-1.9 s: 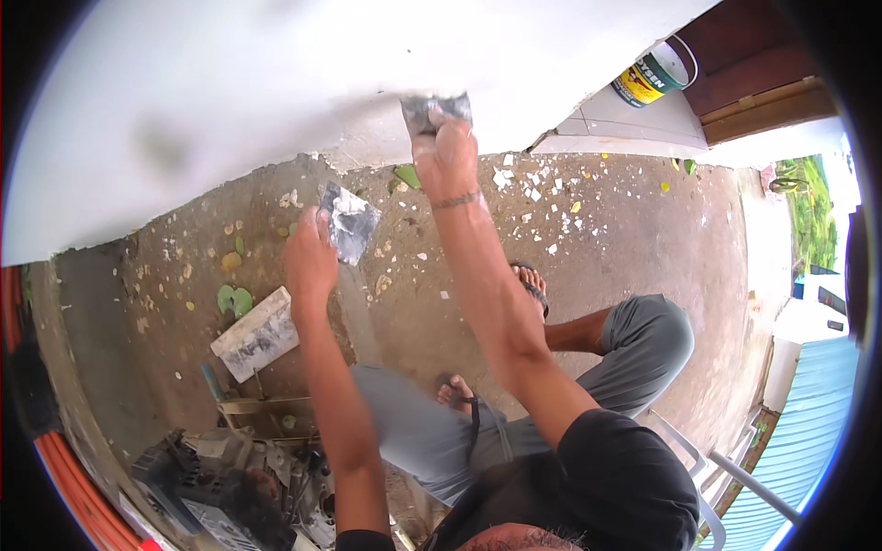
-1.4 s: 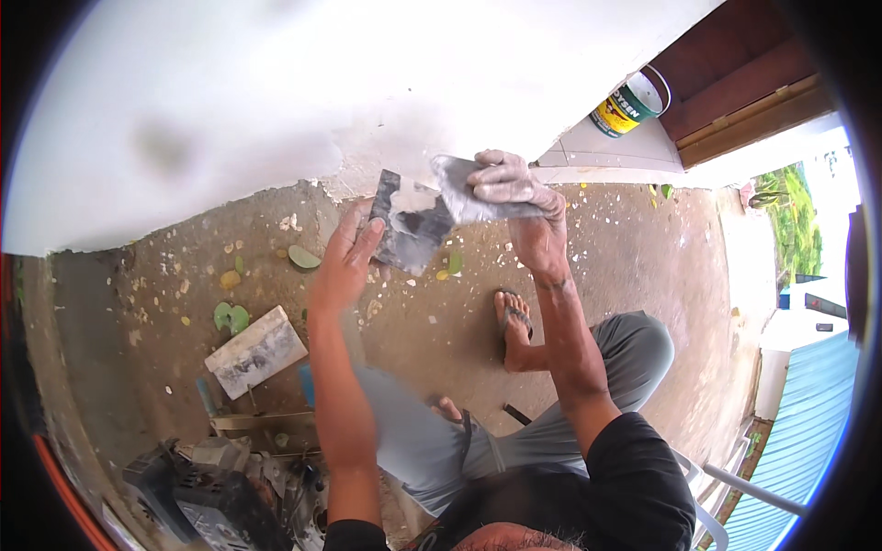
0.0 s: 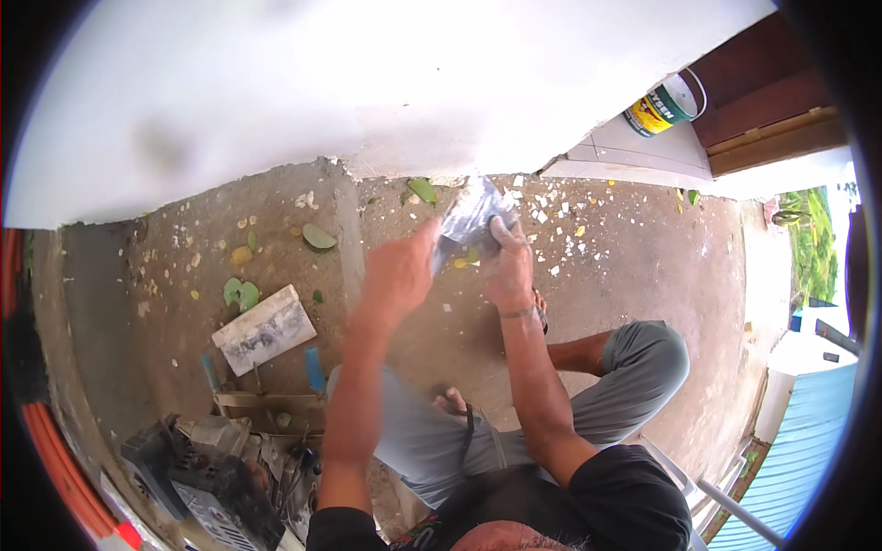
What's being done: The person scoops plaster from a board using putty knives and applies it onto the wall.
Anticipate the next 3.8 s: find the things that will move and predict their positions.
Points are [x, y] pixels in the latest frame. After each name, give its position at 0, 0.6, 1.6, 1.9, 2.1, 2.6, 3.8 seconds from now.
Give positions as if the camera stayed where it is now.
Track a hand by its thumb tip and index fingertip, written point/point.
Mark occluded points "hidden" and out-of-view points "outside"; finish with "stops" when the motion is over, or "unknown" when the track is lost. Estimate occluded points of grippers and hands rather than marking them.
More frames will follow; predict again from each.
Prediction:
wide steel putty knife: [444, 242] [392, 347] [386, 359] [387, 354] [398, 353] [404, 354] [371, 335]
wide steel putty knife: [478, 211] [388, 211] [370, 182] [383, 189] [394, 199] [394, 188] [404, 201]
left hand: [428, 245]/[428, 225] [369, 363]/[371, 353] [367, 396]/[369, 364] [359, 388]/[368, 362] [366, 382]/[375, 357] [376, 385]/[381, 356] [347, 348]/[348, 339]
right hand: [495, 221]/[490, 204] [398, 217]/[396, 205] [371, 199]/[372, 190] [381, 190]/[379, 186] [394, 203]/[393, 199] [391, 196]/[391, 198] [405, 200]/[400, 198]

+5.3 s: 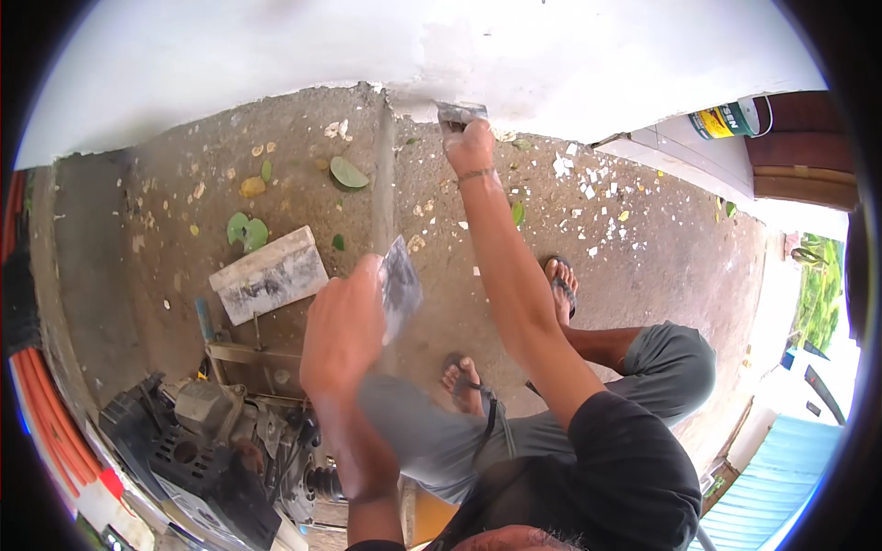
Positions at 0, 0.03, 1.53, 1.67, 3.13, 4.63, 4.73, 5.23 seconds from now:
wide steel putty knife: [398, 289] [403, 287] [549, 159] [532, 184] [493, 176] [500, 321] [498, 323] [496, 328]
wide steel putty knife: [462, 117] [467, 111] [581, 185] [577, 165] [573, 105] outside [555, 25] [555, 46]
left hand: [370, 284]/[363, 281] [372, 278]/[365, 277] [527, 141]/[524, 121] [519, 172]/[518, 154] [486, 183]/[477, 181] [501, 335]/[506, 327] stops
right hand: [458, 111]/[457, 100] [463, 103]/[462, 93] [604, 214]/[595, 184] [599, 194]/[589, 168] [593, 108]/[576, 84] [541, 21]/[510, 13] [575, 42]/[546, 33] [558, 64]/[540, 46]

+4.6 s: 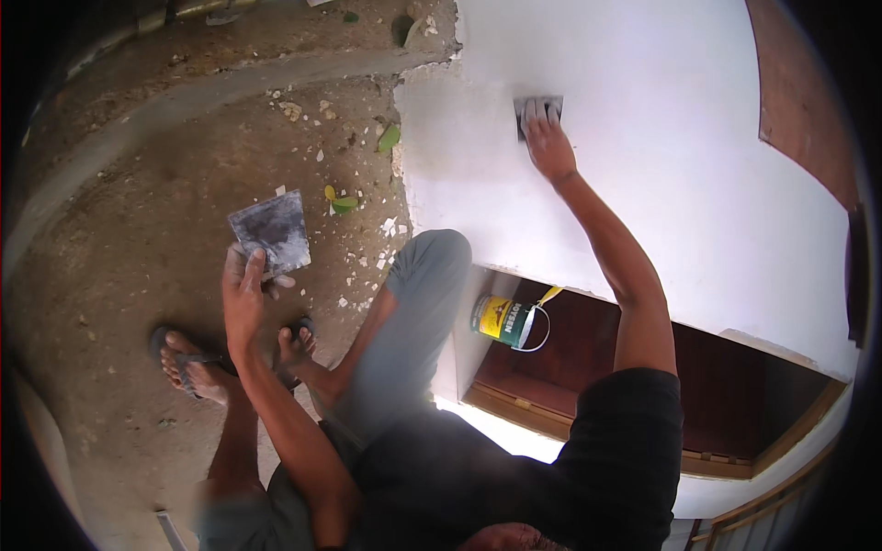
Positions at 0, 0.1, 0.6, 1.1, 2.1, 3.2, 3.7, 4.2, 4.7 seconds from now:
wide steel putty knife: [271, 234] [269, 234] [267, 232] [264, 234] [383, 186] [369, 194] [343, 196] [319, 205] [323, 156]
wide steel putty knife: [537, 117] [528, 156] [505, 163] [541, 108] [519, 130] [555, 112] [554, 118] [511, 110] [491, 244]
left hand: [258, 247]/[264, 249] [258, 251]/[265, 252] [255, 245]/[262, 246] [249, 248]/[256, 249] [361, 194]/[360, 193] [353, 202]/[353, 202] [327, 205]/[332, 206] [306, 210]/[312, 210] [296, 167]/[292, 175]
right hand: [526, 148]/[523, 130] [522, 171]/[519, 153] [493, 169]/[498, 155] [523, 130]/[527, 114] [507, 145]/[510, 129] [534, 138]/[539, 118] [528, 137]/[538, 119] [497, 132]/[499, 115] [478, 255]/[478, 238]

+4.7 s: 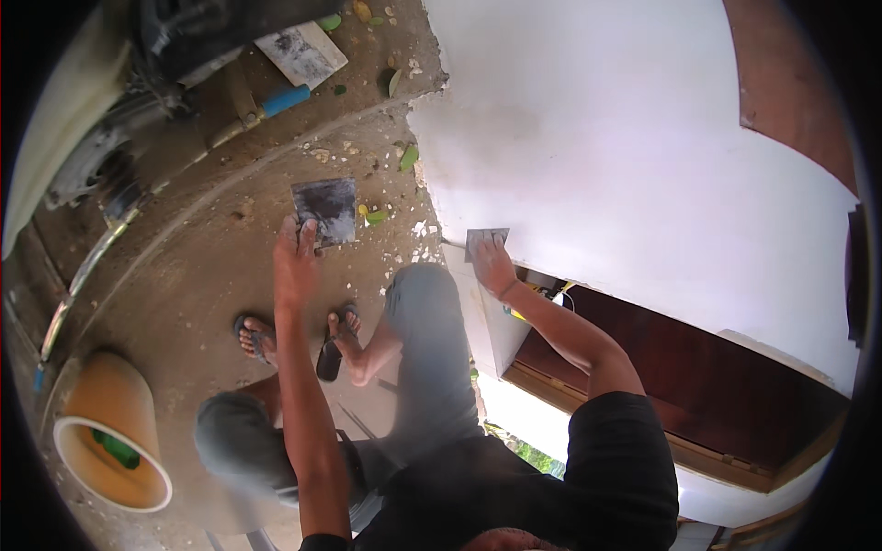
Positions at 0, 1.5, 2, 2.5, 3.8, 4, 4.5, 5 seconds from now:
wide steel putty knife: [324, 212] [553, 264] [424, 306] [424, 313] hidden hidden hidden hidden
wide steel putty knife: [487, 245] [592, 211] [423, 171] [411, 151] [502, 308] hidden hidden hidden
bright green leaf: [409, 157] [409, 157] [405, 154] [311, 209] [311, 209] [311, 209] hidden hidden
left hand: [306, 225]/[307, 225] [544, 259]/[509, 257] [414, 307]/[408, 313] [410, 317]/[411, 326] unknown
right hand: [475, 255]/[476, 240] [608, 223]/[592, 216] [429, 178]/[430, 175] [406, 165]/[407, 157] [529, 291]/[501, 279] unknown

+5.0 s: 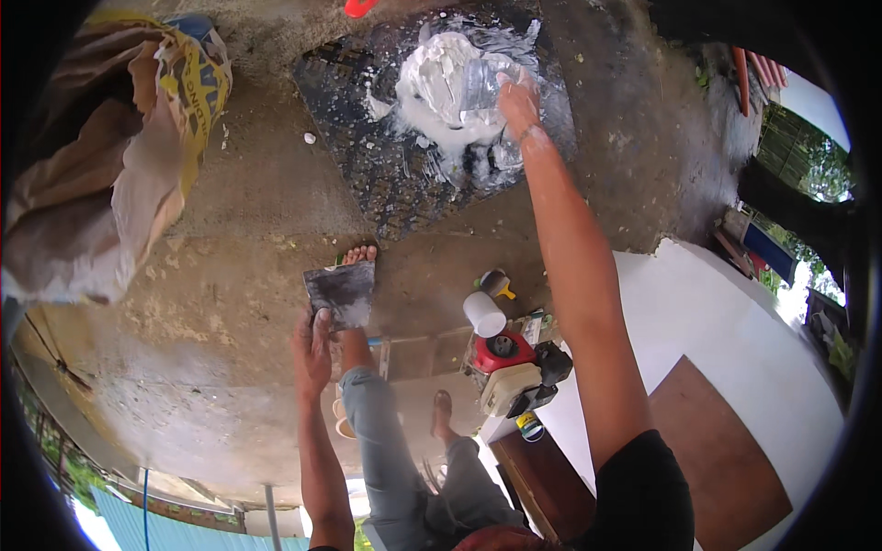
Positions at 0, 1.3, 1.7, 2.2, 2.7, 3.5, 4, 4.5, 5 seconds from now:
wide steel putty knife: [340, 296] [295, 204] [288, 204] [307, 182] [424, 108] [418, 110] [365, 135] [358, 142] [474, 142]
wide steel putty knife: [489, 85] [470, 65] [507, 65] [517, 93] [499, 102] [462, 118] [431, 122] [462, 114] [545, 175]
left hand: [326, 310]/[333, 307] [274, 207]/[260, 193] [275, 204]/[262, 191] [284, 187]/[277, 178] [414, 98]/[405, 89] [419, 101]/[409, 93] [353, 125]/[335, 113] [342, 130]/[326, 123] [459, 142]/[458, 121]
right hand: [506, 74]/[520, 66] [481, 72]/[466, 61] [524, 63]/[522, 47] [520, 102]/[518, 84] [508, 98]/[515, 92] [479, 114]/[493, 111] [455, 115]/[461, 120] [492, 118]/[488, 109] [576, 213]/[572, 223]

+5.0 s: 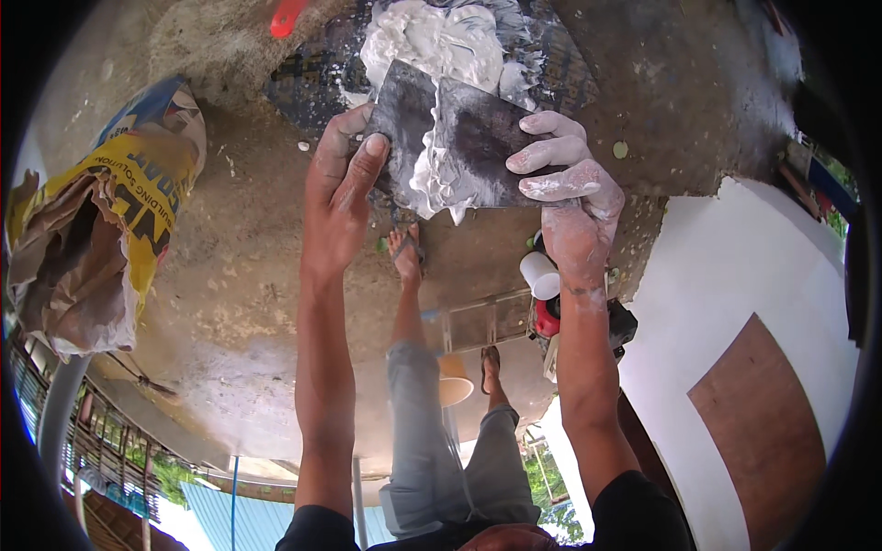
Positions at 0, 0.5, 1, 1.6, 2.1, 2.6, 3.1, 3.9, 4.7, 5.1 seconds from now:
wide steel putty knife: [402, 131] [553, 321] [629, 427] [626, 461] [596, 471] [611, 445] [644, 423] [642, 384] [635, 335] [634, 334]
wide steel putty knife: [482, 146] [614, 279] [680, 419] [620, 465] [535, 472] [596, 469] [650, 441] [634, 405] [599, 314] [594, 310]
left hand: [380, 140]/[383, 114] [523, 326]/[529, 297] [624, 434]/[629, 420] [633, 459]/[638, 451] [602, 469]/[601, 461] [617, 442]/[614, 435] [650, 419]/[644, 416] [645, 382]/[640, 376] [639, 335]/[636, 330] [639, 333]/[636, 329]
right hand: [536, 182]/[531, 197] [620, 312]/[616, 319] [673, 433]/[678, 421] [624, 468]/[625, 462] [532, 469]/[534, 471] [594, 474]/[596, 470] [649, 444]/[652, 440] [638, 406]/[637, 402] [599, 318]/[601, 313] [593, 313]/[594, 310]

